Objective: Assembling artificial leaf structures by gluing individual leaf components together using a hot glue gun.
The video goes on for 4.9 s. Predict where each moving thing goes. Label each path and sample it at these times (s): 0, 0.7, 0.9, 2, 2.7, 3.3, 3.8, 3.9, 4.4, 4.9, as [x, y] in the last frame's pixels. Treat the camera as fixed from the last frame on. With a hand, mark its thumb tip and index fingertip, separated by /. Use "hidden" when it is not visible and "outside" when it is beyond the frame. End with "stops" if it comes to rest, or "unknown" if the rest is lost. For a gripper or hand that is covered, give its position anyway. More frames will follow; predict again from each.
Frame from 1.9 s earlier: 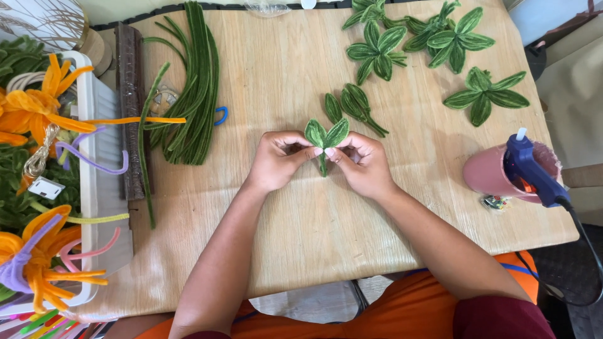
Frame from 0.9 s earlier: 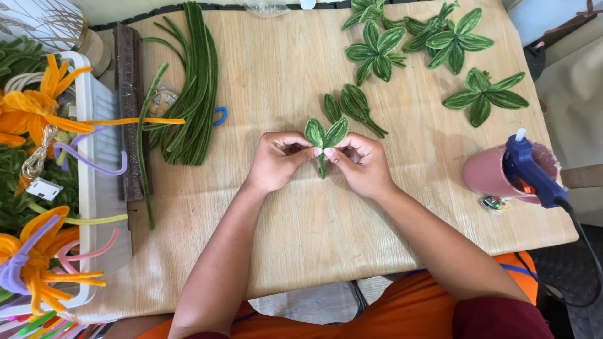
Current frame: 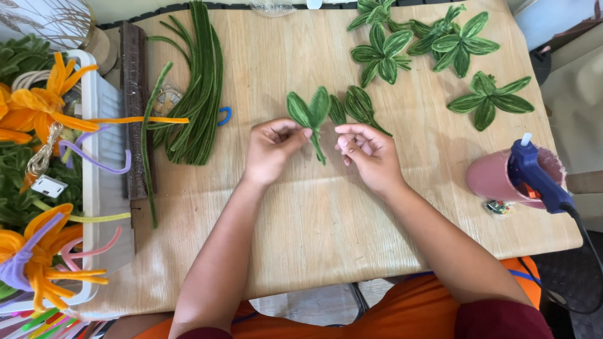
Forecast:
green pipe-cleaner leaf pair: [312, 121] [298, 109] stops
single green pipe-cleaner leaf: [337, 111] [337, 111] [338, 113] [331, 151] [342, 161] [337, 158] [337, 155] [341, 152] [347, 144] [344, 154]
left hand: [311, 132]/[308, 132] [293, 116]/[291, 115] [289, 115]/[280, 116] [337, 154]/[344, 171] [343, 170]/[342, 188] [341, 164]/[341, 179] [342, 160]/[345, 176] [338, 152]/[346, 171] [344, 159]/[348, 168] [344, 169]/[345, 171]
right hand: [339, 143]/[338, 131] [358, 128]/[356, 124] [347, 141]/[352, 128] [344, 158]/[343, 135] [377, 122]/[349, 127] [348, 144]/[334, 134] [346, 140]/[340, 125] [351, 135]/[342, 131] [347, 150]/[341, 128] [365, 136]/[359, 118]

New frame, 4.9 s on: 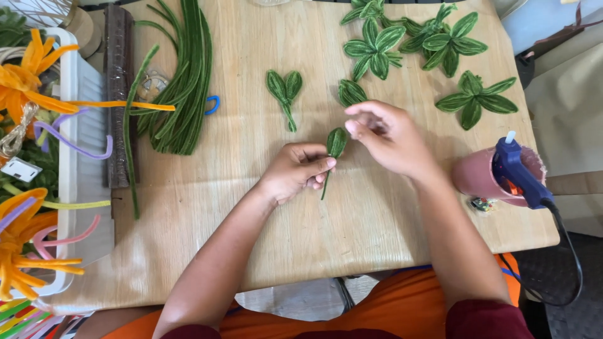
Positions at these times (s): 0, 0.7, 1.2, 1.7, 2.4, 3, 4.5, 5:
single green pipe-cleaner leaf: [335, 146] [329, 152] [328, 146] [325, 145] [327, 146] [326, 146] [322, 144] [320, 143]
blue hot glue gun: [517, 171] [521, 165] [449, 141] [412, 138] [408, 140] stops
left hand: [335, 161]/[336, 164] [333, 169]/[329, 164] [333, 163]/[329, 157] [331, 163]/[329, 152] [333, 165]/[333, 150] [333, 164]/[332, 151] [329, 163]/[328, 150] [327, 160]/[325, 149]
right hand: [357, 128]/[351, 110] [527, 177]/[544, 187] [463, 172]/[445, 164] [415, 158]/[404, 164] [410, 162]/[409, 173] [409, 163]/[408, 171] [408, 165]/[431, 176] [407, 164]/[431, 175]

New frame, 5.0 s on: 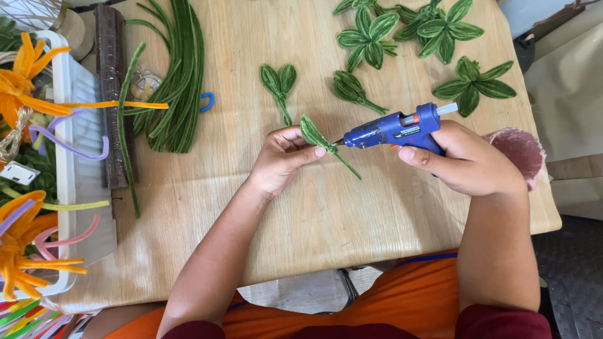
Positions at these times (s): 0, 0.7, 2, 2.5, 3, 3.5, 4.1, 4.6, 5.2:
single green pipe-cleaner leaf: [315, 135] [314, 134] [312, 133] [311, 130] [313, 130] [319, 129] [314, 123] stops
single green pipe-cleaner leaf: [348, 89] [348, 89] [348, 89] [348, 89] [348, 89] [353, 97] [337, 113] [332, 116] [331, 116]
blue hot glue gun: [400, 130] [403, 130] [556, 146] [526, 142] [519, 154] stops
left hand: [323, 152]/[320, 141] [322, 151]/[319, 142] [319, 150]/[317, 139] [319, 147]/[314, 140] [322, 147]/[316, 140] [330, 144]/[328, 137] [317, 137]/[321, 135] stops
right hand: [402, 153]/[426, 163] [405, 153]/[426, 165] [531, 158]/[539, 142] [526, 154]/[553, 142] [375, 119]/[369, 107] [361, 113]/[361, 106] [347, 123]/[348, 122] [340, 128]/[340, 126] [335, 133]/[335, 128]

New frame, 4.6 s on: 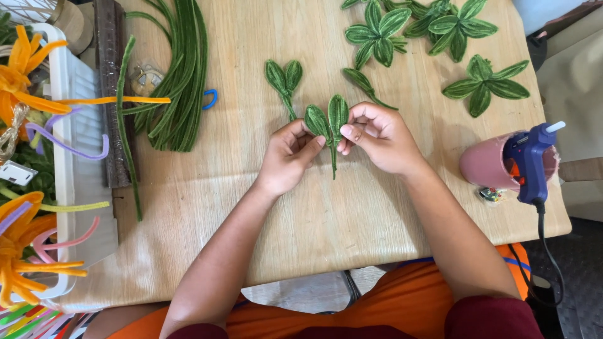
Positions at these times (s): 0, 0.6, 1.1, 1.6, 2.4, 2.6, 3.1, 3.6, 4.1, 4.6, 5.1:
single green pipe-cleaner leaf: [318, 124] [317, 121] [316, 119] [318, 117] [319, 115] stops
left hand: [325, 136]/[326, 137] [323, 137]/[320, 138] [325, 135]/[320, 134] [324, 136]/[324, 134] [328, 132]/[330, 126] [327, 132]/[329, 126] [328, 132]/[329, 122] [326, 131]/[326, 125] [326, 131]/[326, 127] [320, 132]/[319, 128] [326, 130]/[326, 125]
right hand: [344, 129]/[345, 127] [339, 135]/[339, 129] [334, 132]/[334, 132] stops

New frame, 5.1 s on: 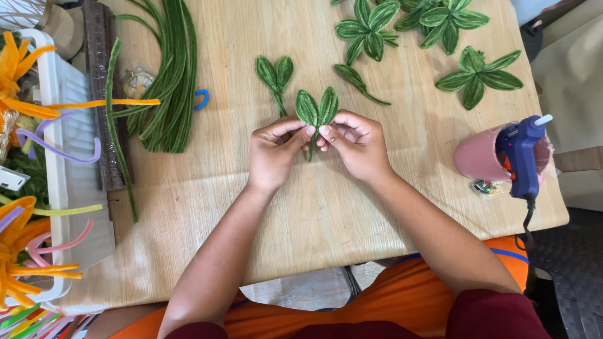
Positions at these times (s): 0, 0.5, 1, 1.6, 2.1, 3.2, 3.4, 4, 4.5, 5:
single green pipe-cleaner leaf: [307, 109] [304, 110] [309, 111] [310, 149] [312, 153] [309, 146] [304, 127] [300, 115] stops
single green pipe-cleaner leaf: [328, 107] [325, 107] [331, 112] [332, 150] [336, 150] [336, 138] [332, 122] [322, 110] stops
left hand: [315, 128]/[315, 122] [312, 128]/[310, 121] [314, 129]/[310, 120] [307, 131]/[316, 138] [306, 132]/[317, 140] [310, 133]/[315, 138] [310, 131]/[312, 129] stops
right hand: [322, 129]/[321, 127] [321, 129]/[319, 128] [321, 131]/[321, 125] [323, 132]/[322, 137] [325, 136]/[332, 140] [325, 137]/[333, 126] [322, 134]/[321, 131] stops

